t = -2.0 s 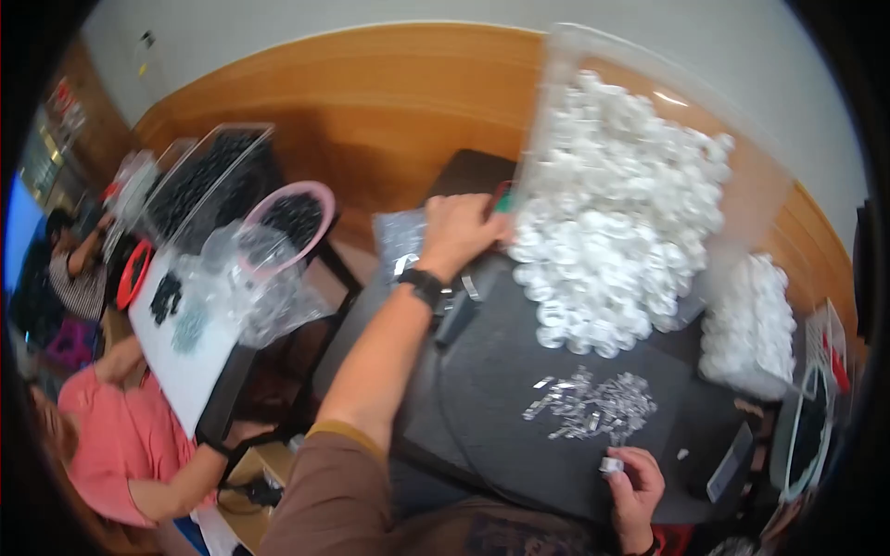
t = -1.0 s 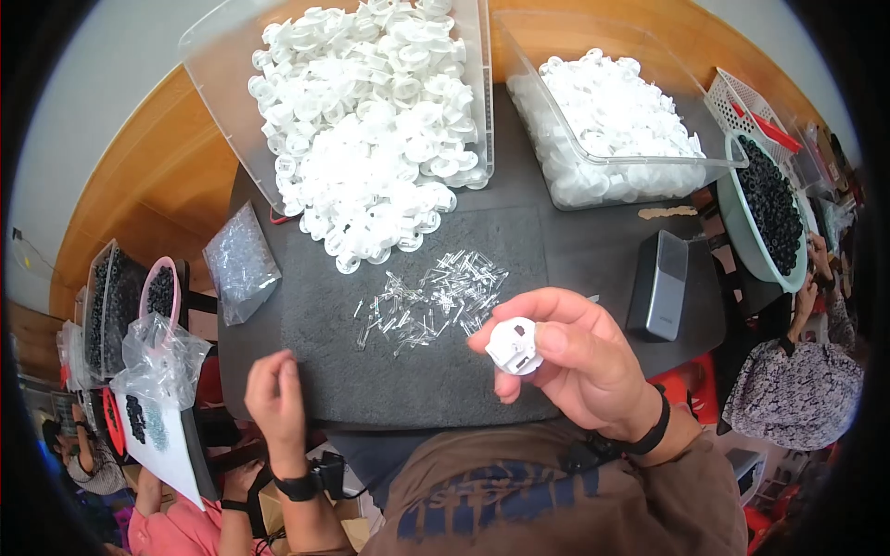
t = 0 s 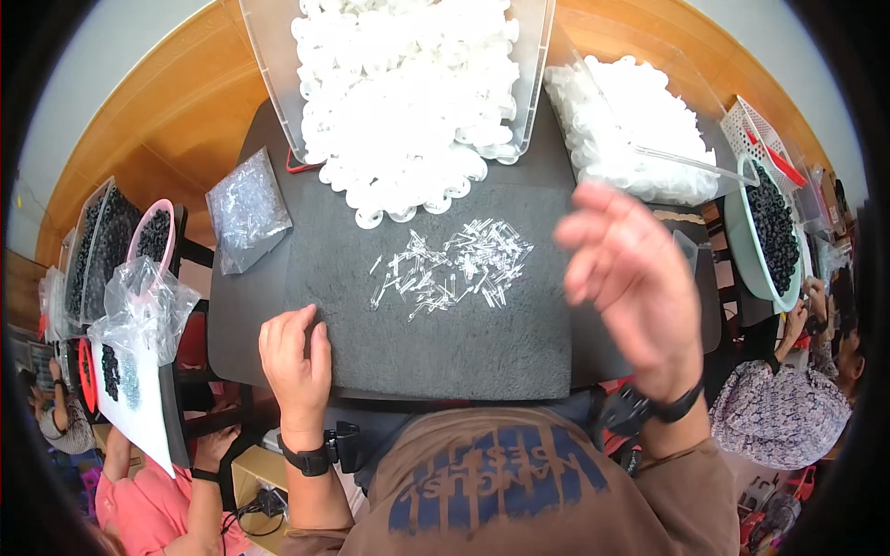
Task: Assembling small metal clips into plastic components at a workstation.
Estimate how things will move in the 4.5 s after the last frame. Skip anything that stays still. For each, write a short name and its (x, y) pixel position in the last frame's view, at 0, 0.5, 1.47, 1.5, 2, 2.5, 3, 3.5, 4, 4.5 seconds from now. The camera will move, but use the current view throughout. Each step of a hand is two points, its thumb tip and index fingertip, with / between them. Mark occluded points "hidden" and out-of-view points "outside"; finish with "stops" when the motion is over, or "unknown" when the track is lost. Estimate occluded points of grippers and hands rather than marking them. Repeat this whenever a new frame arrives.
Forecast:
white plastic component: hidden hidden (427, 205) (426, 206) (513, 351) (521, 335) (524, 328) (524, 326) (532, 360) (521, 354)
small two-pronged metal clip: hidden hidden hidden hidden hidden hidden (394, 291) (457, 349) (463, 386) (493, 364)
left hand: (319, 328)/(314, 312) (361, 284)/(358, 271) (384, 277)/(389, 251) (384, 276)/(389, 249) (399, 281)/(403, 264) (414, 277)/(414, 269) (391, 303)/(388, 293) (454, 355)/(448, 345) (453, 391)/(448, 368) (480, 374)/(476, 353)
right hand: (626, 224)/(584, 200) (506, 275)/(483, 263) (427, 215)/(425, 189) (428, 216)/(425, 188) (504, 351)/(508, 341) (522, 323)/(504, 316) (529, 318)/(511, 308) (529, 328)/(510, 300) (561, 357)/(506, 315) (548, 360)/(503, 318)

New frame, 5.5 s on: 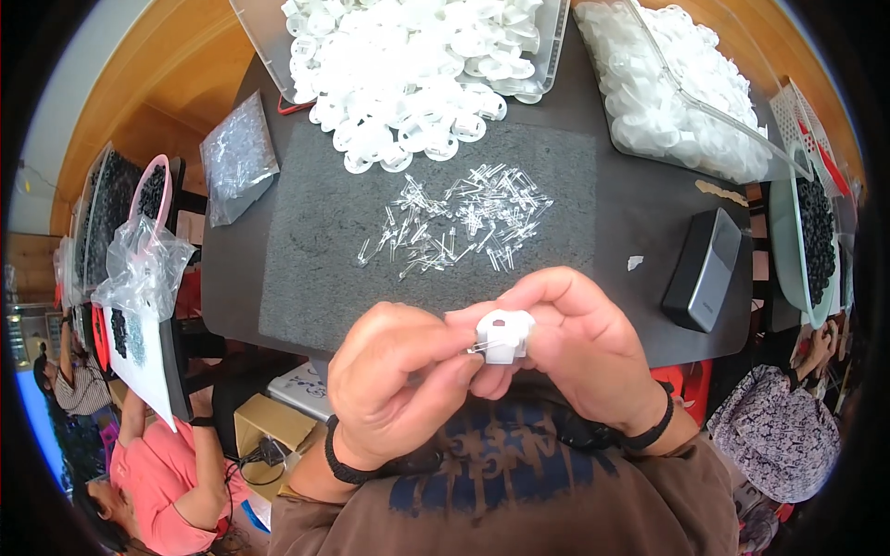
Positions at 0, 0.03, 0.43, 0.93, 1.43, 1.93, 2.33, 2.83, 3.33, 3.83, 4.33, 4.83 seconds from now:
white plastic component: (505, 335) (504, 335) (509, 337) (509, 335) (502, 340) (503, 339) (513, 336) (513, 336) (513, 337) (511, 345) (501, 358) (589, 283)
small two-pronged metal clip: (477, 347) (477, 347) (489, 359) (481, 358) (480, 363) (483, 361) (493, 359) (494, 358) (495, 358) (494, 365) (536, 328) (572, 293)
left hand: (472, 352)/(469, 329) (472, 351)/(470, 329) (483, 370)/(477, 353) (476, 362)/(468, 353) (477, 365)/(467, 358) (478, 364)/(469, 359) (478, 367)/(470, 364) (484, 368)/(474, 366) (485, 367)/(477, 367) (493, 375)/(489, 361) (478, 373)/(483, 361) (443, 345)/(444, 331)
right hand: (538, 331)/(497, 302) (540, 330)/(498, 301) (551, 336)/(508, 298) (537, 354)/(517, 302) (534, 358)/(513, 313) (532, 363)/(518, 314) (513, 359)/(520, 338) (525, 361)/(525, 331) (519, 361)/(527, 326) (515, 367)/(518, 338) (509, 382)/(502, 346) (581, 319)/(582, 288)

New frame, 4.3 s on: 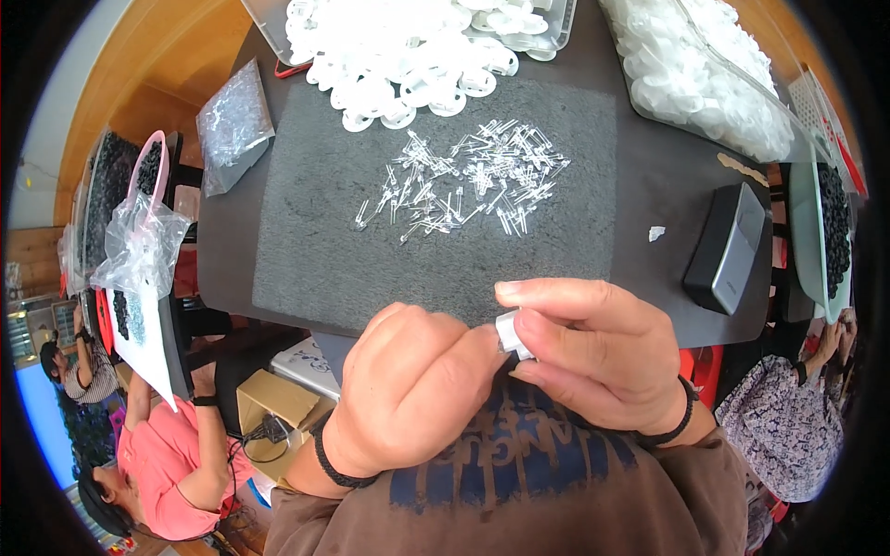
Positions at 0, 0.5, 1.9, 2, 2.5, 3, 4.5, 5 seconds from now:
white plastic component: (512, 334) (610, 252) hidden hidden hidden hidden hidden hidden
small two-pronged metal clip: (551, 300) (592, 262) hidden hidden hidden hidden hidden hidden
left hand: (485, 351)/(491, 337) (447, 318)/(448, 303) (455, 303)/(455, 293) (446, 305)/(446, 295) (440, 296)/(438, 291) (429, 287)/(427, 283) outside unknown
right hand: (520, 362)/(514, 320) (601, 292)/(604, 256) (645, 238)/(668, 174) (739, 205)/(742, 131) (715, 19)/(726, 10) outside (655, 471)/(683, 264) (506, 101)/(514, 81)

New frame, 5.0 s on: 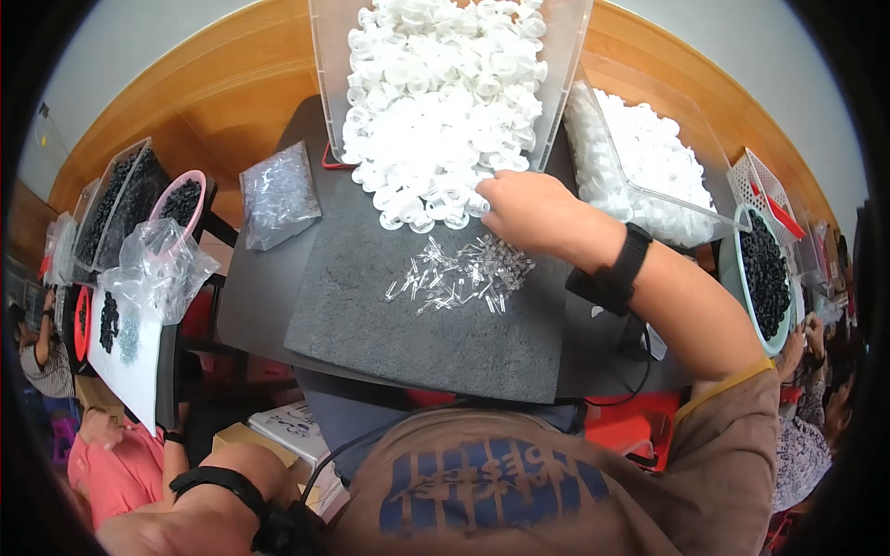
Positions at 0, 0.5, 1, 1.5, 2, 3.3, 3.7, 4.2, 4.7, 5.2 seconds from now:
white plastic component: (480, 204) (477, 204) (492, 202) (522, 194) (521, 200) (528, 327) (501, 364) (516, 343) (558, 276) (576, 276)
white plastic component: hidden hidden hidden hidden hidden (517, 309) (486, 340) (497, 316) (557, 259) (553, 267)
right hand: (491, 219)/(497, 205) (477, 217)/(480, 200) (495, 205)/(498, 193) (525, 196)/(529, 182) (525, 202)/(532, 187) (547, 337)/(532, 312) (512, 365)/(509, 341) (539, 325)/(494, 314) (576, 271)/(556, 262) (591, 285)/(578, 273)

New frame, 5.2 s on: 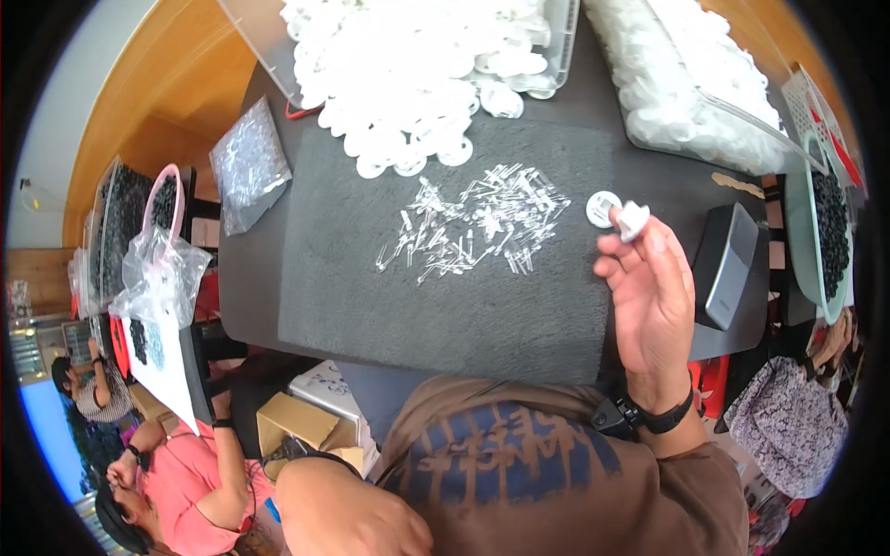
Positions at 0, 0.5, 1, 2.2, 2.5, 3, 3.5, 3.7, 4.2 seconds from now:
white plastic component: (633, 221) (569, 297) (545, 308) (536, 325) (545, 322) (551, 326) (550, 336) (550, 340) (554, 344)
small two-pronged metal clip: (382, 259) (381, 263) (386, 259) (496, 355) (513, 359) (533, 363) (544, 362) (542, 362) (550, 368)
left hand: outside (373, 282)/(370, 264) (381, 278)/(379, 266) (473, 375)/(470, 348) (490, 367)/(491, 345) (508, 374)/(513, 349) (517, 372)/(518, 355) (512, 369)/(518, 355) (523, 375)/(530, 361)
right hand: (653, 237)/(634, 217) (592, 297)/(565, 252) (572, 310)/(530, 268) (580, 320)/(516, 280) (581, 321)/(516, 278) (586, 294)/(503, 300) (580, 290)/(501, 324) (578, 293)/(501, 332) (579, 290)/(508, 343)

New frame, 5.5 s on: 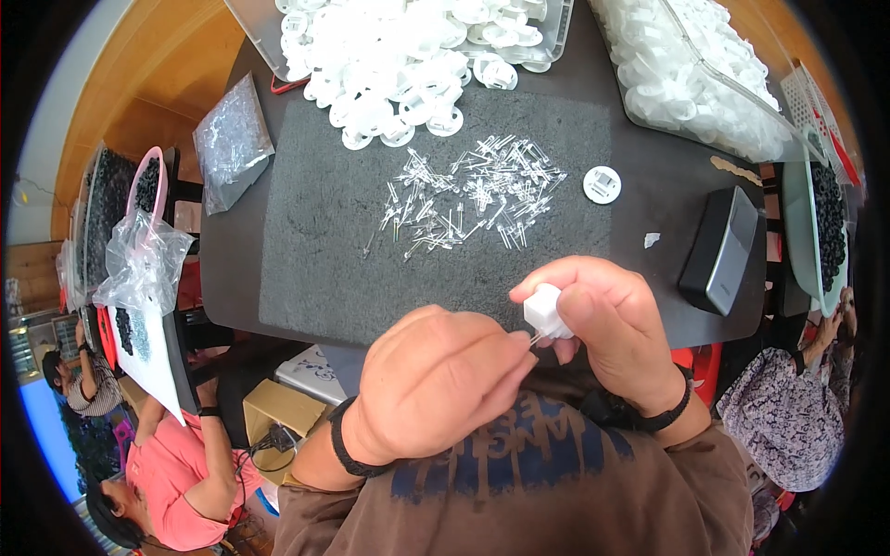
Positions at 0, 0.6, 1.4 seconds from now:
white plastic component: (548, 311) (544, 309) (518, 334)
left hand: (513, 354)/(520, 338) (509, 352)/(514, 325) (493, 358)/(506, 348)
right hand: (554, 291)/(518, 297) (553, 298)/(529, 308) (518, 357)/(509, 331)

